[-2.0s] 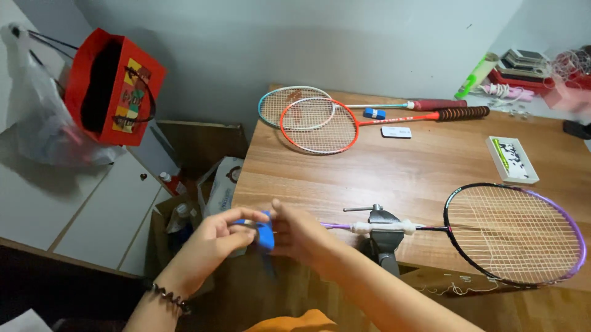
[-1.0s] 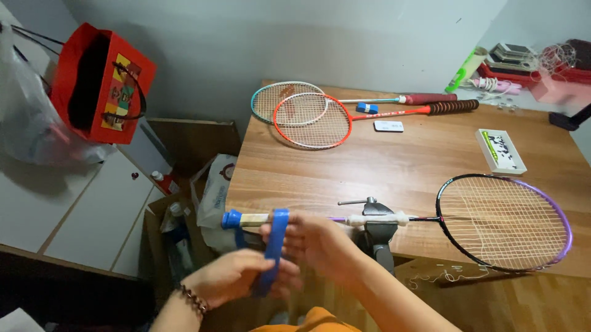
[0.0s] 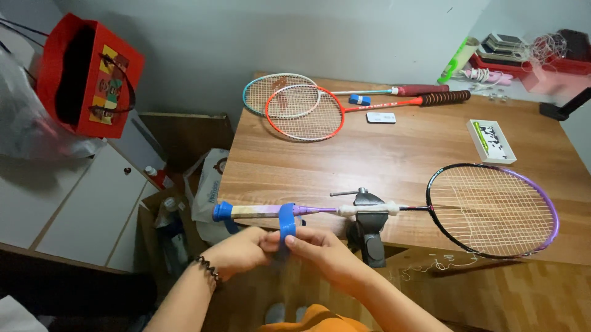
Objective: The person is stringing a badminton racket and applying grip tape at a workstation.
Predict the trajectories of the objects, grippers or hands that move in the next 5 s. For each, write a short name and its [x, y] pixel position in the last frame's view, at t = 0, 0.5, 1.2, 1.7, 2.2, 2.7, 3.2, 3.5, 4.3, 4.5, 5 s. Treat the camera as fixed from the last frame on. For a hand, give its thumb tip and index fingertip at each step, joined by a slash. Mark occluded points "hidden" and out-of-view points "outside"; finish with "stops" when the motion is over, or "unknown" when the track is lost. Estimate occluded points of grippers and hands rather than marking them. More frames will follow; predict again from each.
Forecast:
long blue grip tape strip: [287, 226] [289, 265] [288, 265] [257, 260] [242, 222] [252, 237] [273, 242] [281, 222] [303, 196] [298, 201] [315, 217]
left hand: [277, 258]/[293, 252] [281, 228]/[304, 230] [236, 208]/[229, 208] [241, 204]/[239, 196] [253, 222]/[258, 216] [240, 208]/[269, 220] [269, 244]/[286, 259] [259, 307]/[261, 314] [273, 163]/[300, 162] [268, 146]/[297, 140] [318, 184]/[321, 160]
right hand: [291, 238]/[273, 238] [286, 278]/[282, 283] [307, 285]/[290, 282] [292, 264]/[279, 263] [269, 200]/[255, 197] [267, 240]/[248, 249] [288, 207]/[265, 222] [308, 168]/[285, 171] [316, 213]/[314, 212] [313, 252]/[312, 251] [310, 213]/[301, 204]

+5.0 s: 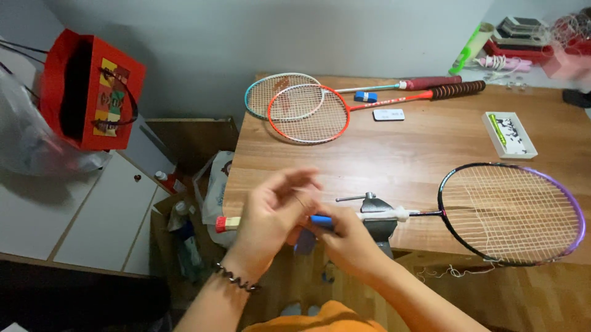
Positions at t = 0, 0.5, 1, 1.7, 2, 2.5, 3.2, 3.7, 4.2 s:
long blue grip tape strip: [314, 226] [360, 183] [352, 150] [364, 122] [337, 133] [391, 58] [375, 60] [339, 102] [339, 102]
left hand: [310, 198]/[315, 171] [351, 275]/[348, 253] [286, 159]/[307, 162] [338, 12]/[374, 6] [257, 62]/[275, 49] [296, 99]/[294, 101] [364, 66]/[361, 57] [410, 165]/[412, 162] [442, 165]/[436, 172]
right hand: [305, 227]/[296, 217] [391, 117]/[358, 125] [564, 135]/[501, 159] [403, 149]/[386, 167] [398, 124]/[397, 150] [399, 11]/[398, 17] [408, 25]/[406, 22] [439, 144]/[438, 145] [450, 162]/[446, 164]

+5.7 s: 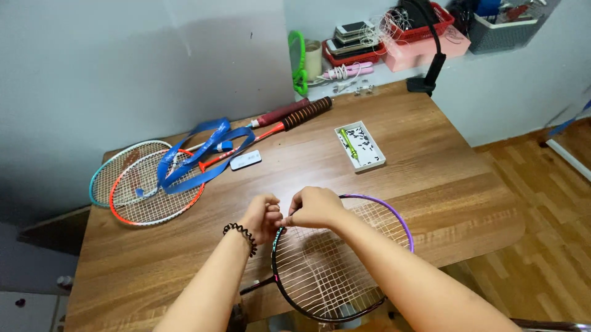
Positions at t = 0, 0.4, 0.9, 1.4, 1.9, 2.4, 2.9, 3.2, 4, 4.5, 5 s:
loose white racket string: [283, 222] [278, 216] [282, 205] [276, 196] [255, 205] [274, 184] [256, 196] [239, 186] [276, 197] [284, 210] [280, 217]
left hand: [277, 198]/[267, 208] [265, 202]/[273, 205] [268, 203]/[280, 192] [285, 210]/[291, 205] [239, 188]/[247, 189] [255, 187]/[270, 181] [253, 190]/[261, 190] [207, 160]/[222, 160] [270, 201]/[279, 204] [281, 211]/[284, 211] [273, 213]/[280, 217]
right hand: [284, 225]/[295, 217] [282, 224]/[282, 216] [283, 209]/[291, 207] [275, 183]/[278, 187] [264, 210]/[270, 202] [269, 157]/[265, 155] [263, 195]/[258, 173] [260, 213]/[261, 215] [274, 181]/[289, 166] [283, 216]/[294, 210] [283, 218]/[287, 217]

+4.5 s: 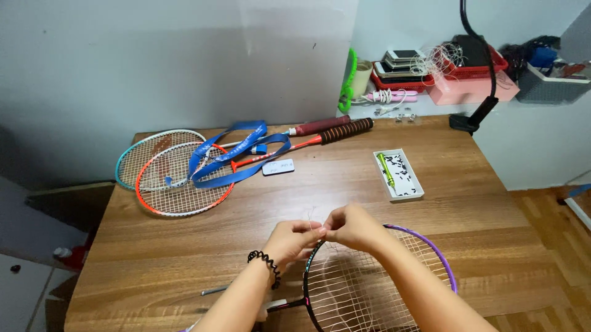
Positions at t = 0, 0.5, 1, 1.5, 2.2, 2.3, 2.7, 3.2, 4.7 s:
loose white racket string: [322, 227] [317, 234] [284, 219] [256, 215] [307, 222] [301, 217] [237, 211] [185, 239] [141, 243]
left hand: [321, 229]/[321, 228] [310, 228]/[315, 233] [255, 205]/[263, 210] [225, 201]/[234, 203] [311, 229]/[320, 229] [311, 231]/[318, 235] [266, 209]/[280, 208] [138, 234]/[143, 229] [102, 229]/[117, 221]
right hand: [322, 234]/[332, 229] [323, 236]/[325, 235] [310, 231]/[317, 237] [293, 231]/[299, 235] [307, 213]/[303, 216] [292, 198]/[289, 202] [223, 209]/[219, 192] [301, 229]/[289, 225] [303, 213]/[293, 204]

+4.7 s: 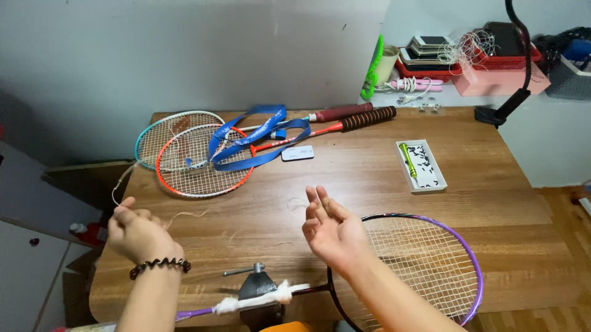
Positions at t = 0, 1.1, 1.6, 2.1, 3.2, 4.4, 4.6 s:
loose white racket string: [166, 221] [233, 211] stops
loose white racket string: hidden hidden [381, 325] outside outside outside outside
left hand: [128, 205]/[142, 198] [339, 239]/[339, 226] [339, 237]/[344, 212] [337, 240]/[342, 215] [331, 255]/[328, 226] outside outside
right hand: [328, 200]/[318, 190] [375, 329]/outside [379, 330]/outside outside outside outside outside

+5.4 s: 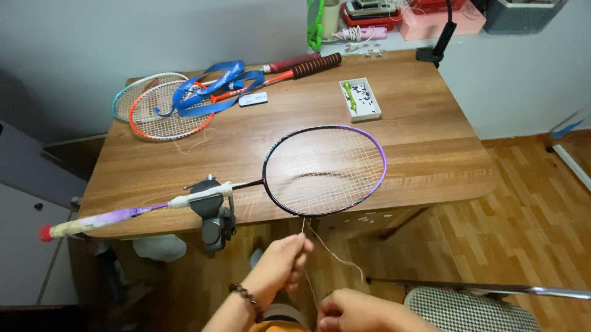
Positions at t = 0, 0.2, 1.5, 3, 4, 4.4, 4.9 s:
loose white racket string: [307, 263] [305, 250] [303, 254] [312, 265] [317, 247] [314, 241] [330, 245]
left hand: [305, 237]/[314, 248] [299, 258]/[302, 274] [304, 281]/[302, 294] [310, 311]/[312, 312] [315, 266]/[320, 270] [321, 318]/[321, 322] [322, 270]/[325, 270]
right hand: [324, 327]/[326, 328] [317, 284]/[304, 275] [319, 245]/[305, 243] [314, 239]/[304, 232] [328, 278]/[327, 286] [332, 258]/[314, 249] [351, 326]/[344, 324]

